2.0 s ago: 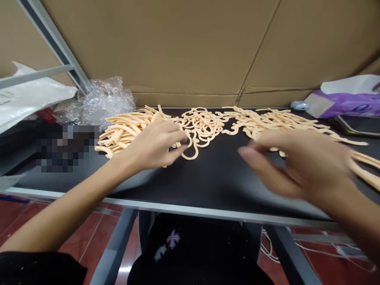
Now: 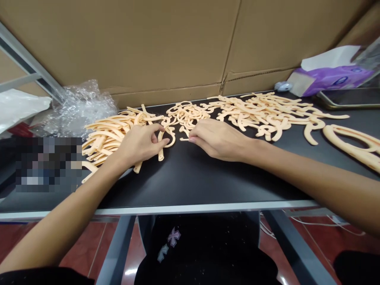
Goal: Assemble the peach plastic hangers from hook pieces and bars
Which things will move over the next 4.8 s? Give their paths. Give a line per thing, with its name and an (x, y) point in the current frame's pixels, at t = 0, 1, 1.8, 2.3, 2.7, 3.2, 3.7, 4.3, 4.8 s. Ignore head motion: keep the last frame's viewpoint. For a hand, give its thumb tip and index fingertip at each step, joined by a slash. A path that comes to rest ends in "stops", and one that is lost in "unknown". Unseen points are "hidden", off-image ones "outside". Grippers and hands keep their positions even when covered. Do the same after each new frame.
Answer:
peach plastic hanger hook: (188, 139) (199, 141) (202, 142) (212, 139) (210, 142) (208, 144) (204, 133) (202, 139) (205, 136)
peach plastic hanger bar: (161, 146) (166, 151) (165, 151) (171, 166) (175, 168) (176, 165) (178, 158) stops
left hand: (167, 140)/(165, 135) (170, 145)/(176, 139) (165, 145)/(172, 140) (177, 158)/(185, 156) (182, 161)/(193, 162) (180, 173)/(191, 162) (178, 157)/(188, 158) (184, 159)/(182, 161) (186, 161)/(181, 164)
right hand: (190, 140)/(192, 143) (194, 127)/(195, 133) (191, 121)/(193, 134) (204, 105)/(207, 127) (200, 110)/(206, 132) (189, 124)/(200, 139) (195, 129)/(206, 137) (192, 137)/(205, 146) (201, 151)/(206, 149)

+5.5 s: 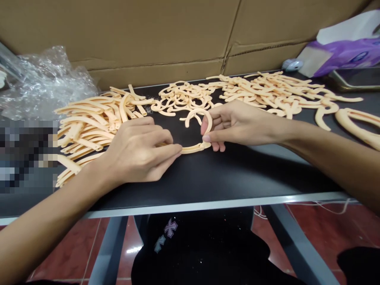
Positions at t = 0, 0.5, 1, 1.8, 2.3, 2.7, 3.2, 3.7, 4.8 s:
peach plastic hanger hook: (208, 122) (209, 120) (207, 123) (205, 122) (207, 121) (207, 121) (206, 125) (238, 61) (236, 62)
peach plastic hanger bar: (173, 150) (170, 150) (170, 148) (170, 151) (170, 152) (170, 151) (170, 153) (171, 112) (166, 96)
left hand: (181, 151)/(175, 153) (178, 151)/(177, 152) (174, 148)/(175, 149) (177, 149)/(177, 151) (174, 149)/(176, 154) (174, 150)/(177, 155) (175, 151)/(178, 155) (162, 129)/(172, 119) (151, 127)/(168, 126)
right hand: (200, 147)/(207, 139) (201, 143)/(207, 136) (200, 146)/(206, 141) (199, 146)/(204, 138) (202, 144)/(208, 137) (201, 145)/(206, 139) (201, 148)/(206, 144) (208, 97)/(220, 93) (208, 89)/(212, 86)

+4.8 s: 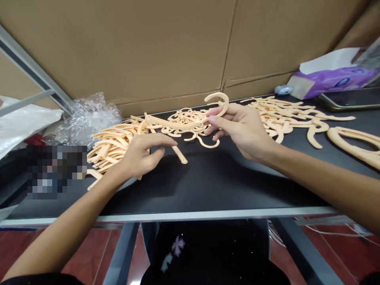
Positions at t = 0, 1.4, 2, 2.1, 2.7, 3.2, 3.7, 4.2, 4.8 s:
peach plastic hanger hook: (222, 102) (191, 132) (177, 106) (157, 104) (193, 135) (197, 127) (191, 139) (194, 133) (191, 131)
peach plastic hanger bar: (173, 125) (132, 136) (128, 132) (127, 131) (148, 146) (162, 141) (159, 157) stops
peach plastic hanger bar: (175, 147) (199, 160) (202, 155) (195, 149) (217, 140) (225, 129) (219, 141) (223, 129) (212, 125)
left hand: (162, 147)/(175, 146) (178, 137)/(176, 139) (169, 130)/(166, 127) (167, 128)/(159, 128) (189, 158)/(182, 150) (184, 156)/(181, 158) (187, 159)/(187, 157) (184, 154)/(185, 153) (182, 151)/(184, 151)
right hand: (205, 119)/(207, 117) (190, 149)/(186, 143) (203, 151)/(189, 155) (201, 151)/(185, 148) (190, 141)/(195, 150) (201, 123)/(206, 139) (194, 134)/(194, 148) (198, 135)/(201, 140) (192, 137)/(204, 139)

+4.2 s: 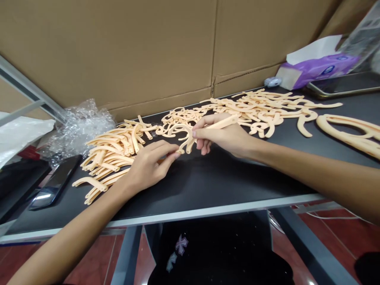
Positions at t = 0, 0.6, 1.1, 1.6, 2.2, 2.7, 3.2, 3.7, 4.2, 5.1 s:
peach plastic hanger hook: (186, 133) (183, 131) (187, 134) (192, 138) (176, 136) (177, 136) (174, 140) (176, 153) (179, 159) (178, 153)
peach plastic hanger bar: (213, 127) (201, 124) (204, 126) (202, 130) (206, 120) (209, 121) (212, 135) (213, 137) (216, 142) (216, 145)
left hand: (178, 154)/(179, 153) (176, 151)/(178, 151) (178, 155)/(180, 154) (183, 156)/(185, 155) (183, 157)/(181, 152) (184, 155)/(184, 152) (183, 156)/(184, 154) (184, 161)/(187, 158) (184, 160)/(187, 160) (183, 158)/(186, 157)
right hand: (190, 135)/(193, 139) (183, 137)/(196, 138) (186, 143)/(194, 139) (186, 146)/(196, 141) (182, 138)/(193, 132) (191, 137)/(197, 133) (196, 151)/(199, 154) (202, 152)/(199, 154) (202, 150)/(195, 155) (200, 153)/(196, 160)

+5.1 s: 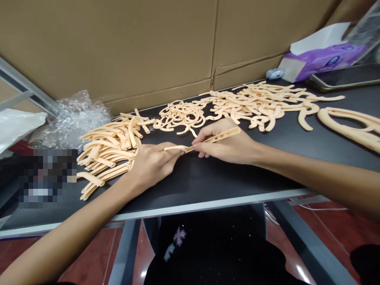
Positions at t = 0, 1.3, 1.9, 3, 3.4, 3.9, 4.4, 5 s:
peach plastic hanger hook: (176, 147) (162, 71) (168, 74) (169, 92) (168, 106) (172, 98) (179, 119) (181, 120)
peach plastic hanger bar: (158, 159) (160, 134) (159, 133) (154, 141) (153, 143) (153, 140) (157, 148) (162, 154)
peach plastic hanger bar: (215, 138) (210, 93) (205, 108) (200, 132) (197, 139) (201, 133) (203, 135) (207, 138)
left hand: (181, 152)/(184, 151) (163, 136)/(167, 130) (159, 135)/(163, 128) (164, 138)/(167, 125) (167, 139)/(169, 129) (165, 139)/(167, 127) (168, 143)/(170, 136) (174, 147)/(176, 144)
right hand: (199, 147)/(195, 154) (222, 78)/(223, 86) (205, 96)/(218, 109) (194, 136)/(194, 140) (191, 143)/(202, 148) (194, 134)/(204, 144) (197, 134)/(201, 140) (201, 137)/(207, 145)

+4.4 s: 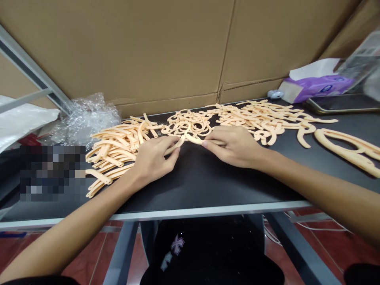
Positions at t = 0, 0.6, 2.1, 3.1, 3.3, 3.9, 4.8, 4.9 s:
peach plastic hanger hook: (188, 127) (189, 128) (192, 132) (192, 132) (192, 132) (192, 132) (189, 134) (188, 134)
peach plastic hanger bar: (168, 151) (172, 157) (175, 159) (175, 159) (175, 159) (175, 159) (174, 147) (174, 147)
peach plastic hanger bar: (212, 143) (215, 147) (218, 150) (218, 149) (219, 150) (219, 154) stops
left hand: (177, 148)/(179, 141) (182, 152)/(183, 150) (189, 166)/(196, 162) (233, 155)/(226, 148) (226, 153)/(225, 152) (227, 154)/(223, 156) (226, 156)/(225, 159) (226, 156)/(224, 158)
right hand: (205, 142)/(207, 148) (208, 145)/(212, 153) (256, 124)/(252, 126) (274, 95)/(271, 105) (274, 94)/(276, 102) (261, 97)/(261, 111) (240, 121)/(232, 125) (242, 122)/(233, 125)

